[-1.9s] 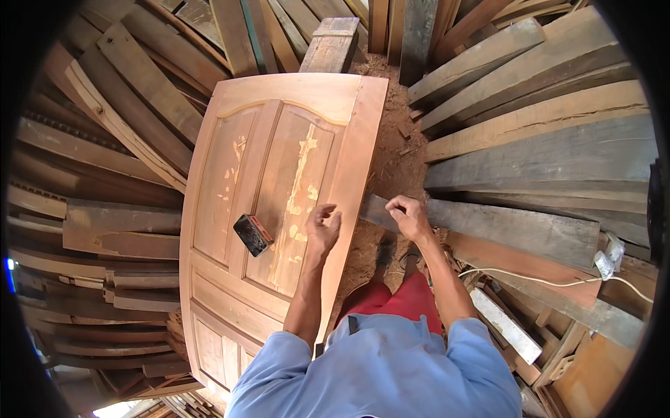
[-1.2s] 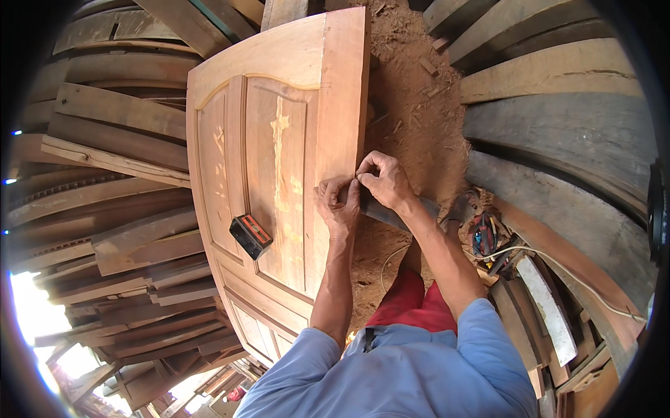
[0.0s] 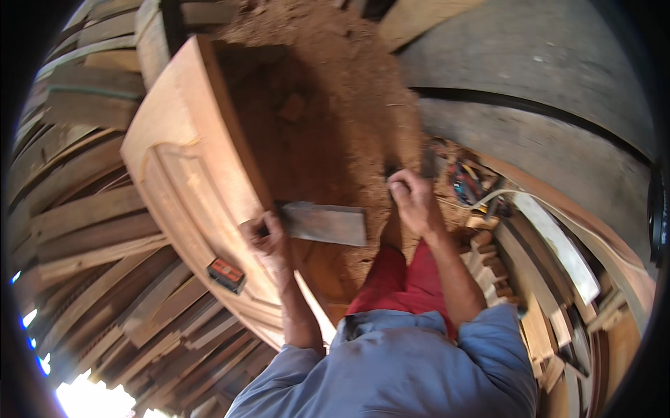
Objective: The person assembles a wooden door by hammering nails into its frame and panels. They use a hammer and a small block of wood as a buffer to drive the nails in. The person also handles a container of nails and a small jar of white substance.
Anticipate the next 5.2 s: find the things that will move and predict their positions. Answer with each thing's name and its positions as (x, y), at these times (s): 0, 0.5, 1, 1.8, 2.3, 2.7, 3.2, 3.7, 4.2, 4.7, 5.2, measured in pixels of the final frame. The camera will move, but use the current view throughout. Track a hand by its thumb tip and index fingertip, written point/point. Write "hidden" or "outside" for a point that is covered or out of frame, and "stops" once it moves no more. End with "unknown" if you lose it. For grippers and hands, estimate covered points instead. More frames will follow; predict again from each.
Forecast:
wooden-handled hammer: hidden (496, 201) (496, 197) (496, 192) (487, 182) (449, 132) (189, 119) (168, 159) (138, 128) (140, 122) (143, 138)
left hand: (265, 213)/(264, 222) (245, 218)/(247, 223) (237, 244)/(235, 247) (230, 235)/(231, 235) (260, 222)/(257, 221) (277, 196)/(269, 196) (285, 192)/(277, 192) (168, 181)/(168, 180) (161, 134)/(161, 133) stops
right hand: (395, 184)/(393, 183) (443, 219)/(444, 218) (468, 170)/(472, 162) (484, 200)/(499, 182) (488, 198)/(492, 183) (467, 164)/(474, 167) (188, 147)/(186, 116) (182, 161)/(166, 149) (132, 150)/(136, 129) (132, 143)/(138, 122) (137, 158)/(143, 133)

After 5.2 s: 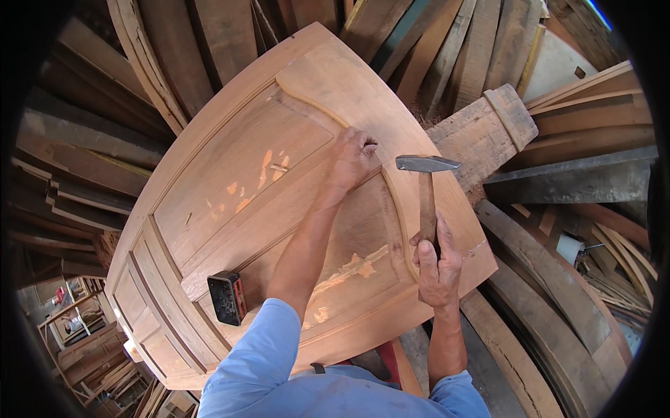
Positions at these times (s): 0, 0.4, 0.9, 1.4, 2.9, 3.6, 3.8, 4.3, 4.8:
wooden-handled hammer: (427, 211) (422, 199) (409, 178) (412, 178) (402, 193) (395, 196) (412, 193) (397, 188) (393, 193)
left hand: (373, 147)/(371, 143) (375, 147)/(374, 145) (376, 150)/(373, 145) (375, 151)/(375, 143) (366, 165)/(367, 143) stops
right hand: (425, 240)/(433, 210) (418, 230)/(433, 199) (412, 204)/(420, 165) (416, 206)/(424, 167) (388, 236)/(411, 209) (386, 226)/(404, 202) (386, 234)/(410, 207) (388, 230)/(414, 199) (390, 227)/(407, 197)

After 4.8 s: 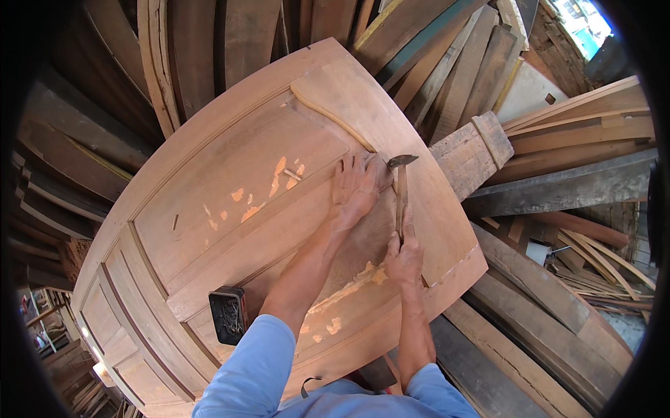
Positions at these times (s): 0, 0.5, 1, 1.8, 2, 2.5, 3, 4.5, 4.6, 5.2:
wooden-handled hammer: (402, 204) (411, 198) (414, 198) (412, 197) (408, 197) (407, 196) (407, 198) (440, 200) (437, 197) (424, 192)
left hand: (375, 178)/(376, 157) (374, 176)/(377, 154) (376, 180)/(377, 156) (339, 265)/(325, 247) (224, 305)/(218, 298) (228, 306)/(222, 303) (239, 312)/(233, 306) (371, 170)/(372, 166) stops
right hand: (400, 235)/(414, 207) (400, 237)/(419, 208) (405, 238)/(419, 207) (409, 229)/(417, 200) (406, 229)/(414, 199) (405, 230)/(414, 198) (405, 228)/(415, 197) (432, 239)/(447, 214) (431, 237)/(445, 212) (424, 232)/(436, 203)

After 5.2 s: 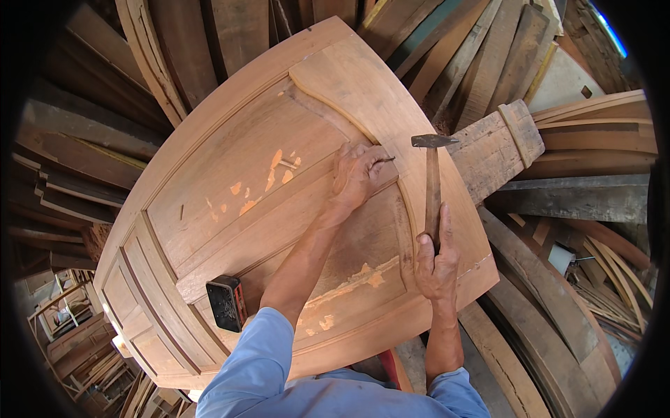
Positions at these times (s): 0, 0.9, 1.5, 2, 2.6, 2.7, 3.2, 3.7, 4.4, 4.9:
wooden-handled hammer: (432, 192) (429, 189) (431, 193) (461, 203) (441, 188) (428, 193) (443, 222) (431, 207) (439, 226) (449, 240)
thin dark metal nail: (385, 160) (386, 160) (384, 160) (385, 160) (385, 159) (386, 160) (376, 140) (382, 187) (372, 173) (345, 293)
left hand: (378, 163)/(383, 157) (378, 163)/(383, 156) (378, 164)/(384, 158) (379, 163)/(385, 157) (379, 165)/(383, 158) (379, 165)/(384, 158) (369, 147)/(371, 142) (374, 187)/(377, 180) (364, 172)/(365, 168) (334, 296)/(334, 292)
right hand: (427, 238)/(445, 206) (429, 237)/(439, 202) (428, 240)/(444, 205) (430, 240)/(448, 208) (430, 239)/(444, 204) (430, 238)/(443, 204) (436, 255)/(450, 231) (427, 245)/(444, 215) (430, 259)/(443, 233) (426, 258)/(438, 250)

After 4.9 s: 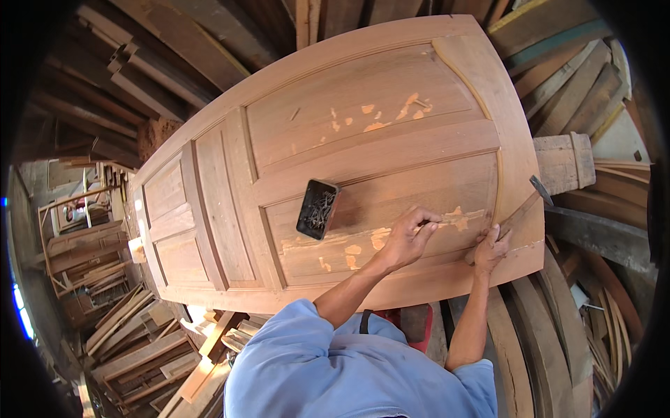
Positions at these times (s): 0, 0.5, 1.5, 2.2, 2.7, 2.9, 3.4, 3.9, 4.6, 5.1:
wooden-handled hammer: (513, 219) (514, 210) (433, 239) stops
black and orange nail tin: (318, 209) (318, 209) (326, 209) (331, 208) (329, 210) (330, 209) (335, 207) (265, 232) (254, 247) (261, 253)
left hand: (430, 223)/(431, 219) (309, 217)/(295, 204) (320, 220)/(321, 206) (321, 223)/(321, 209) (323, 224)/(323, 207) (322, 224)/(322, 208) (324, 225)/(322, 198) (257, 253)/(272, 216) (241, 260)/(269, 227) (242, 263)/(274, 231)
right hand: (496, 224)/(502, 225) (498, 215)/(500, 214) (341, 206)/(338, 194) (341, 218)/(336, 207) (338, 203)/(339, 197) (338, 201)/(340, 196) (345, 214)/(356, 207) (282, 234)/(285, 218) (273, 247)/(265, 241) (277, 252)/(270, 249)

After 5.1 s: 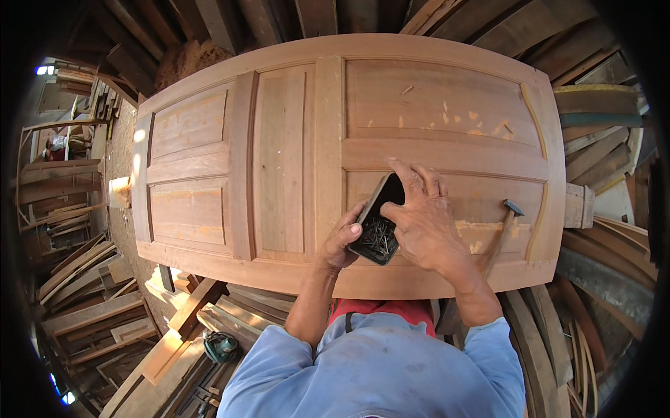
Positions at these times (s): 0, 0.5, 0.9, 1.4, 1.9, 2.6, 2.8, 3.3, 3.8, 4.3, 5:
wooden-handled hammer: (500, 240) (500, 240) (500, 240) (500, 240) (500, 240) (500, 240) (500, 240) (500, 240) (500, 240) (506, 235) (469, 185)
black and orange nail tin: (380, 218) (389, 216) (395, 217) (402, 222) (416, 220) (404, 203) (394, 205) stops
small metal nail: hidden hidden hidden hidden hidden (430, 217) (423, 216) (395, 214) (386, 211) hidden hidden
left hand: (357, 227)/(377, 198) (360, 227)/(384, 196) (384, 231)/(392, 199) (390, 229)/(399, 203) (407, 229)/(407, 201) (394, 212)/(385, 190) (384, 213)/(371, 191) (392, 218)/(390, 213) (379, 208)/(378, 203) (341, 214)/(344, 214) (338, 272)/(338, 265)
right hand: (403, 221)/(392, 216) (409, 211)/(412, 204) (409, 206)/(407, 200) (419, 209)/(417, 202) (431, 209)/(431, 203) (434, 219)/(432, 218) (427, 217)/(425, 216) (401, 214)/(398, 214) (398, 212)/(399, 212) (497, 236)/(514, 234) (453, 184)/(455, 191)

